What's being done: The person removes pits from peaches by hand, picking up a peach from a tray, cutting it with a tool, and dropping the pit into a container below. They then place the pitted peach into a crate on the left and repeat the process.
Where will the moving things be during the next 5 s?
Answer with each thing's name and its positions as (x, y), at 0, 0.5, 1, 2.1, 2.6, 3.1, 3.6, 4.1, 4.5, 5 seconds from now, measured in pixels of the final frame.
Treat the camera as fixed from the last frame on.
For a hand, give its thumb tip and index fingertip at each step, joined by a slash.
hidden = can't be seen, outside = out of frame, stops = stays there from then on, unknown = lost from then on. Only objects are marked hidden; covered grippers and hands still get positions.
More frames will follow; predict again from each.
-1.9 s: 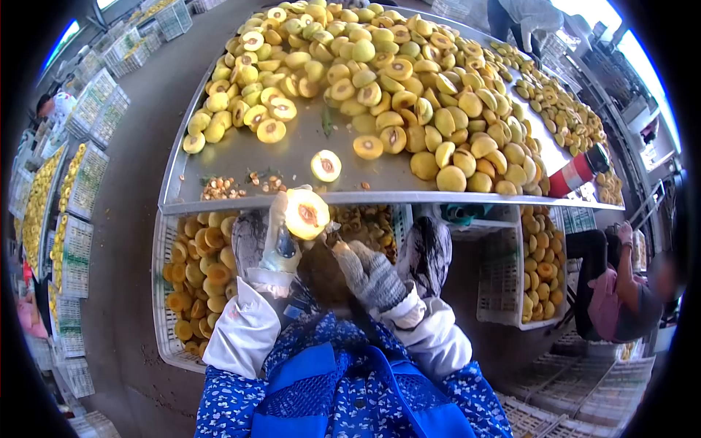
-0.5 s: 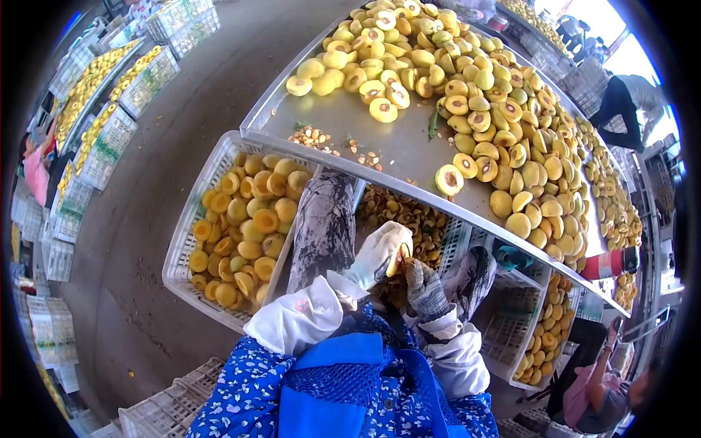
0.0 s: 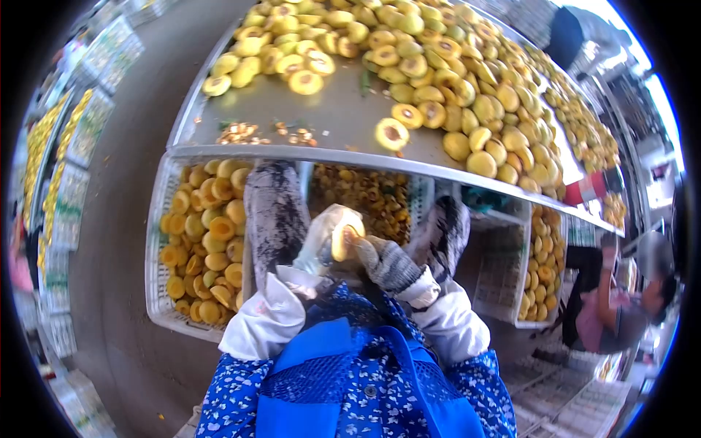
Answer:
small metal pitting knife: (352, 235) (358, 244) (369, 257) (376, 243) (361, 236) (348, 240) stops
yellow peach half: (346, 234) (351, 242) (370, 257) (386, 229) (216, 223) (202, 195) (194, 177) (183, 211) (167, 163) hidden
left hand: (352, 227)/(356, 220) (362, 242)/(364, 234) (388, 248)/(385, 252) (369, 197)/(397, 208) (213, 212)/(217, 201) (233, 193)/(239, 167) (193, 182)/(193, 179) (179, 219)/(183, 216) (173, 173)/(167, 174) (226, 187)/(225, 183)
right hand: (356, 263)/(352, 242) (357, 260)/(353, 250) (375, 279)/(363, 263) (394, 248)/(374, 278) (369, 245)/(362, 253) (348, 248)/(348, 253) (348, 250)/(345, 247) (357, 261)/(350, 250) (345, 253)/(345, 246) (346, 246)/(344, 249)

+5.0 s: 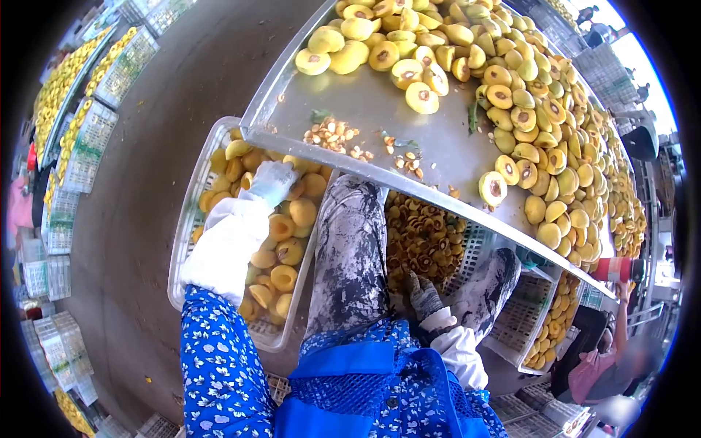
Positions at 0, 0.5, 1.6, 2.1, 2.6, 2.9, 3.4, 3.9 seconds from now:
small metal pitting knife: (411, 274) (414, 273) (495, 284) (478, 271) (459, 273) (457, 284) (470, 301) (463, 305)
yellow peach half: (493, 188) (493, 188) (519, 219) (470, 258) (459, 264) (465, 272) (475, 285) (457, 287)
left hand: (294, 182)/(291, 177) (256, 171)/(257, 173) (539, 225)/(535, 206) (478, 245)/(483, 238) (457, 247)/(466, 249) (463, 249)/(471, 261) (483, 276)/(485, 282) (455, 255)/(474, 274)
right hand: (410, 276)/(403, 276) (407, 279)/(404, 273) (493, 292)/(488, 285) (476, 290)/(473, 277) (452, 295)/(459, 274) (454, 299)/(450, 287) (476, 306)/(454, 315) (476, 307)/(446, 328)

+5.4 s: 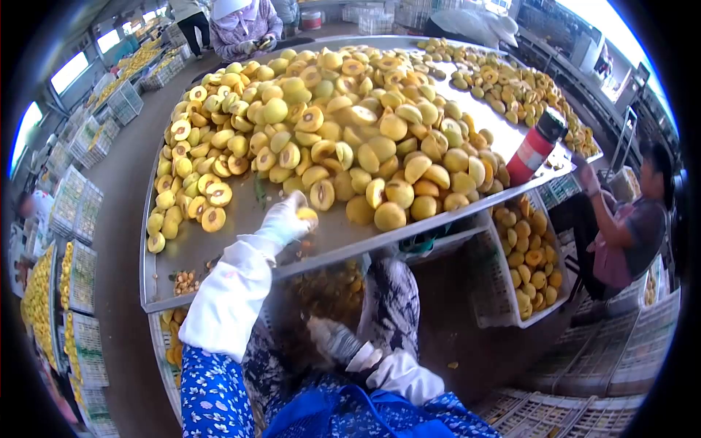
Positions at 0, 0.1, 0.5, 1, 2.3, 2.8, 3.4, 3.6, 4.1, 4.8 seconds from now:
small metal pitting knife: (306, 319) (320, 309) (295, 306) (297, 327) (322, 311) (322, 312) (317, 313) (315, 313) (283, 301) (293, 314)
yellow peach half: (306, 218) (288, 229) (286, 295) (291, 313) hidden hidden hidden hidden hidden hidden
yellow peach half: (322, 195) (322, 195) (322, 195) (322, 195) hidden hidden (302, 224) (234, 205) (272, 290) (289, 305)
left hand: (310, 218)/(304, 196) (295, 221)/(296, 207) (264, 283)/(282, 277) (260, 298)/(286, 297) (354, 197)/(347, 166) (361, 229)/(351, 208) (306, 237)/(298, 203) (243, 212)/(235, 196) (244, 274)/(271, 267) (262, 292)/(283, 288)
right hand: (319, 318)/(311, 321) (324, 311)/(316, 314) (308, 327)/(301, 310) (300, 337)/(295, 329) (328, 314)/(324, 337) (327, 314)/(324, 337) (320, 316)/(320, 338) (318, 316)/(317, 337) (293, 317)/(287, 306) (302, 333)/(294, 321)

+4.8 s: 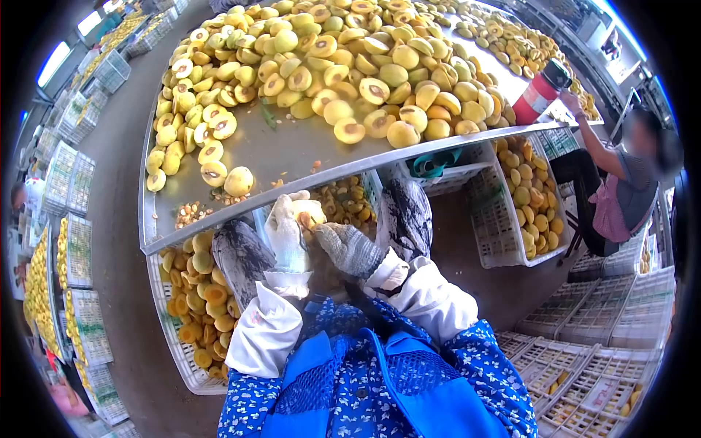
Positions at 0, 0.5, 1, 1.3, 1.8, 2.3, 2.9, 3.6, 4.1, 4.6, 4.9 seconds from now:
small metal pitting knife: (311, 227) (319, 238) (319, 257) (320, 238) (312, 253) (316, 248) (305, 226) (312, 234) (320, 242) (331, 248) (321, 249)
yellow peach half: (308, 217) (325, 226) (326, 240) (267, 235) hidden hidden hidden hidden hidden hidden hidden
yellow peach half: (239, 182) (239, 182) (239, 182) (239, 182) (239, 182) (231, 157) (290, 217) (304, 226) (313, 234) (328, 239) (324, 242)
left hand: (280, 200)/(302, 197) (303, 207)/(322, 210) (304, 218)/(330, 222) (234, 225)/(263, 215) (178, 243)/(158, 234) (243, 161)/(236, 145) (252, 207)/(287, 198) (299, 222)/(295, 209) (309, 229)/(307, 220) (322, 220)/(334, 228) (321, 230)/(328, 232)
right hand: (321, 247)/(312, 236) (334, 236)/(323, 258) (334, 255)/(341, 280) (325, 245)/(325, 267) (319, 272)/(315, 258) (320, 248)/(324, 265) (314, 240)/(311, 234) (319, 249)/(312, 238) (328, 251)/(321, 249) (340, 245)/(334, 268) (342, 249)/(335, 273)

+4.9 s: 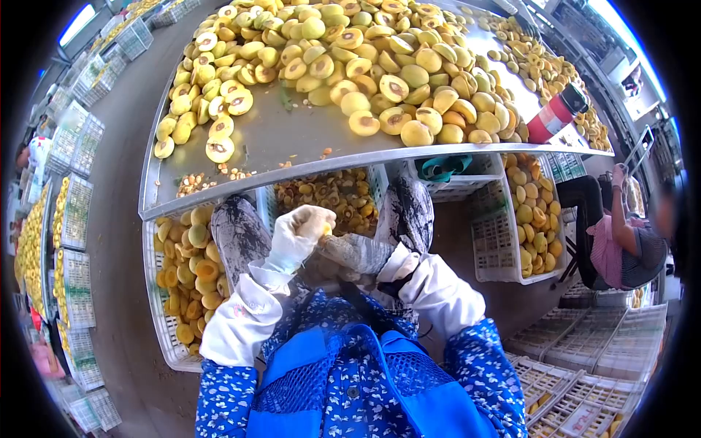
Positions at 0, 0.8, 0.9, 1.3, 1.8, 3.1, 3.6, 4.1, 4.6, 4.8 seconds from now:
small metal pitting knife: (322, 234) (303, 234) (307, 234) (306, 217) (304, 212) (313, 245) (296, 242) (302, 248) (332, 232) (319, 236)
yellow peach half: (219, 149) (219, 149) (221, 149) (241, 159) (299, 201) (293, 213) (293, 229) (305, 236) (279, 207) (249, 226)
left hand: (325, 214)/(331, 217) (204, 154)/(183, 137) (224, 150)/(207, 132) (242, 155)/(241, 139) (301, 199)/(297, 186) (264, 196)/(300, 196) (265, 205)/(293, 207) (275, 204)/(314, 219) (243, 191)/(284, 186) (230, 221)/(245, 212)
right hand: (344, 235)/(333, 259) (312, 236)/(314, 261) (314, 236)/(315, 261) (311, 229)/(305, 231) (313, 231)/(308, 214) (333, 250)/(320, 268) (309, 257)/(301, 248) (307, 267)/(303, 267) (328, 246)/(323, 259) (328, 244)/(325, 261)

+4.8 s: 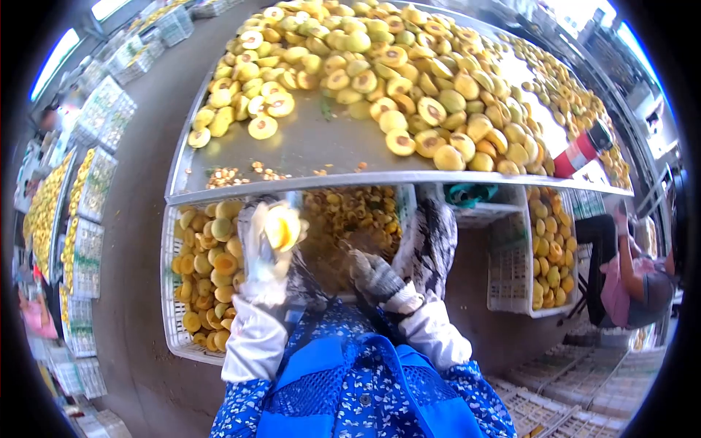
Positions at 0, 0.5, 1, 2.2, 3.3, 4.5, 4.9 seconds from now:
small metal pitting knife: (346, 246) (289, 246) (347, 260) (410, 215) (348, 229) hidden (371, 235)
yellow peach half: (282, 227) (269, 235) (273, 216) hidden hidden hidden hidden
yellow peach half: (400, 142) (400, 142) (400, 142) (368, 158) (344, 220) hidden hidden
yellow peach half: (448, 159) (448, 159) (448, 159) (448, 159) (448, 159) hidden (392, 141)
left hand: (264, 220)/(279, 213) (261, 224)/(265, 213) (267, 217)/(270, 196) (357, 130)/(388, 144) (331, 195)/(353, 202) (473, 164)/(447, 147) (385, 125)/(402, 132)
right hand: (354, 255)/(348, 271) (301, 271)/(291, 257) (348, 266)/(357, 263) (412, 232)/(408, 220) (354, 234)/(341, 236) (376, 240)/(369, 261) (379, 241)/(369, 258)

